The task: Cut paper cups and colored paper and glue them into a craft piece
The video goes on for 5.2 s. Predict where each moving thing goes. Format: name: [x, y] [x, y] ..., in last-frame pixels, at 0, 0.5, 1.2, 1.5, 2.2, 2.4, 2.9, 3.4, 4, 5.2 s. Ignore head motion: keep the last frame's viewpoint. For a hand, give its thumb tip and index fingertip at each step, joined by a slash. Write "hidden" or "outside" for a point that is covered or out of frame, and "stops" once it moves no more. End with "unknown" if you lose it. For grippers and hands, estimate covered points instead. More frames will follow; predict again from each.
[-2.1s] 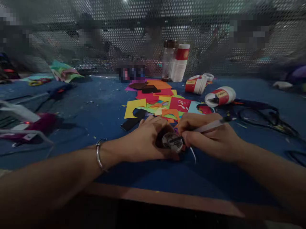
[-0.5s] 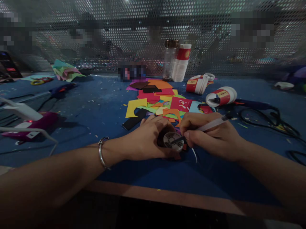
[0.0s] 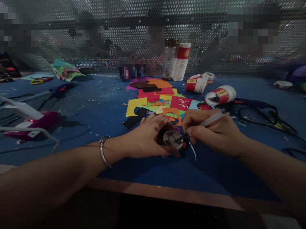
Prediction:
white pen with black ends: [202, 126] [203, 123] [204, 122] [202, 122] [203, 121] [203, 121] [202, 121] [203, 121] [202, 121] [207, 122]
right hand: [190, 131]/[192, 137] [189, 128]/[191, 134] [188, 128]/[188, 134] [188, 127]/[189, 133] [188, 125]/[189, 132] [189, 126]/[190, 132] [189, 126]/[189, 132] [188, 127]/[189, 133] stops

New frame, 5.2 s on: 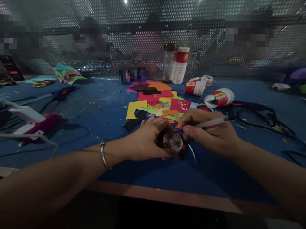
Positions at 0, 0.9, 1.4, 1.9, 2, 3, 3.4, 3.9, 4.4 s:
round paper cup base with a drawn face: [173, 142] [173, 117] [182, 107] [179, 109] [179, 108] [170, 103] [174, 106] [199, 65] [207, 77]
white pen with black ends: [205, 125] [202, 109] [214, 106] [210, 107] [210, 108] [209, 110] [211, 109] [231, 64] [221, 66]
left hand: [178, 158]/[172, 138] [171, 125]/[177, 107] [181, 114]/[173, 101] [182, 113]/[173, 112] [180, 108]/[172, 109] [172, 100]/[162, 94] [175, 103]/[165, 97] [166, 100]/[159, 93] [167, 102]/[160, 94]
right hand: [185, 129]/[185, 135] [184, 111]/[185, 103] [190, 105]/[195, 97] [187, 106]/[191, 101] [187, 105]/[190, 101] [186, 107]/[190, 105] [187, 106]/[191, 104] [209, 67]/[217, 64] [214, 60]/[213, 60]

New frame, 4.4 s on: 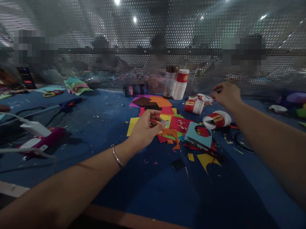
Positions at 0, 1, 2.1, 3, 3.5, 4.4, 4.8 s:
white pen with black ends: [218, 90] [195, 71] [211, 54] [197, 141] [190, 150] stops
red and white paper cup: [183, 78] [183, 78] [192, 62] [164, 120] [160, 114] [167, 116] [171, 118]
dark-handled scissors: [203, 147] [203, 147] [203, 147] [201, 144] [200, 143] [205, 132] [197, 134]
left hand: [167, 125]/[160, 115] [173, 137]/[174, 126] [177, 144]/[180, 142] [165, 121]/[158, 112] [160, 117]/[151, 108] [162, 117]/[159, 110] [169, 124]/[162, 112]
right hand: [211, 84]/[210, 83] [190, 71]/[191, 72] [201, 57]/[203, 56] [194, 134]/[183, 134] [194, 144]/[197, 146] [207, 127]/[205, 128] [192, 129]/[197, 131]

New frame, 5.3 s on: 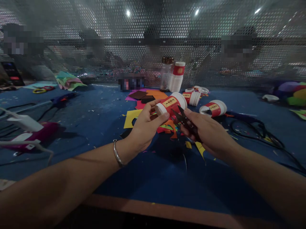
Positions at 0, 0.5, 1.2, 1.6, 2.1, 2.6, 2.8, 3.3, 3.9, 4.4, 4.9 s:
red and white paper cup: [171, 106] [171, 105] [172, 107] [176, 108] [178, 109] [179, 108] [180, 107] [180, 107] [178, 106] stops
dark-handled scissors: [186, 124] [183, 125] [183, 127] [184, 126] [183, 128] [182, 126] [181, 125] [181, 124] stops
left hand: [170, 114]/[162, 101] [170, 116]/[160, 101] [174, 121]/[162, 107] [175, 119]/[164, 107] [178, 122]/[168, 111] [178, 121]/[168, 110] [178, 121]/[168, 109] [179, 121]/[167, 109] [173, 114]/[166, 105] [174, 114]/[167, 103] [171, 112]/[166, 104]
right hand: [182, 108]/[183, 127] [176, 114]/[181, 127] [177, 116]/[180, 130] [178, 113]/[179, 127] [177, 114]/[178, 130] [177, 113]/[177, 127] [178, 114]/[178, 127] [178, 112]/[182, 128] [177, 116]/[181, 131] [177, 114]/[180, 129] [177, 114]/[180, 129]

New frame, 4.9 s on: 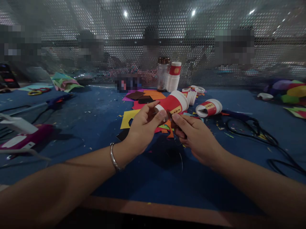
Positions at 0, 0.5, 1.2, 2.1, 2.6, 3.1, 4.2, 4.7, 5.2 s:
left hand: [166, 111]/[161, 103] [172, 117]/[164, 105] [170, 113]/[164, 103] [171, 115]/[164, 102] [171, 120]/[169, 103] [169, 112]/[166, 101] [168, 111]/[167, 103] [173, 118]/[171, 102] [173, 120]/[170, 101]
right hand: [171, 113]/[175, 128] [172, 112]/[175, 128] [172, 111]/[174, 127] [173, 112]/[177, 128] [173, 114]/[177, 131] [173, 112]/[177, 130] [172, 113]/[177, 131] [174, 115]/[180, 134] [173, 115]/[179, 133]

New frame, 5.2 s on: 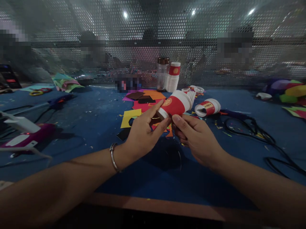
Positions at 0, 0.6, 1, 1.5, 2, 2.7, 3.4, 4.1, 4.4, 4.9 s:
red and white paper cup: [175, 106] [174, 105] [174, 105] [174, 106] [170, 101] [172, 104] stops
left hand: [171, 119]/[169, 101] [172, 118]/[166, 100] [170, 118]/[166, 101] [172, 119]/[168, 104] [169, 114]/[159, 98] [170, 117]/[160, 104] [172, 121]/[163, 106] [170, 117]/[163, 105] [170, 115]/[162, 105] [170, 116]/[160, 107]
right hand: [171, 114]/[177, 131] [171, 112]/[177, 129] [170, 113]/[175, 130] [170, 113]/[175, 130] [171, 112]/[173, 127] [172, 110]/[173, 126] [170, 112]/[172, 127] [170, 112]/[175, 130] stops

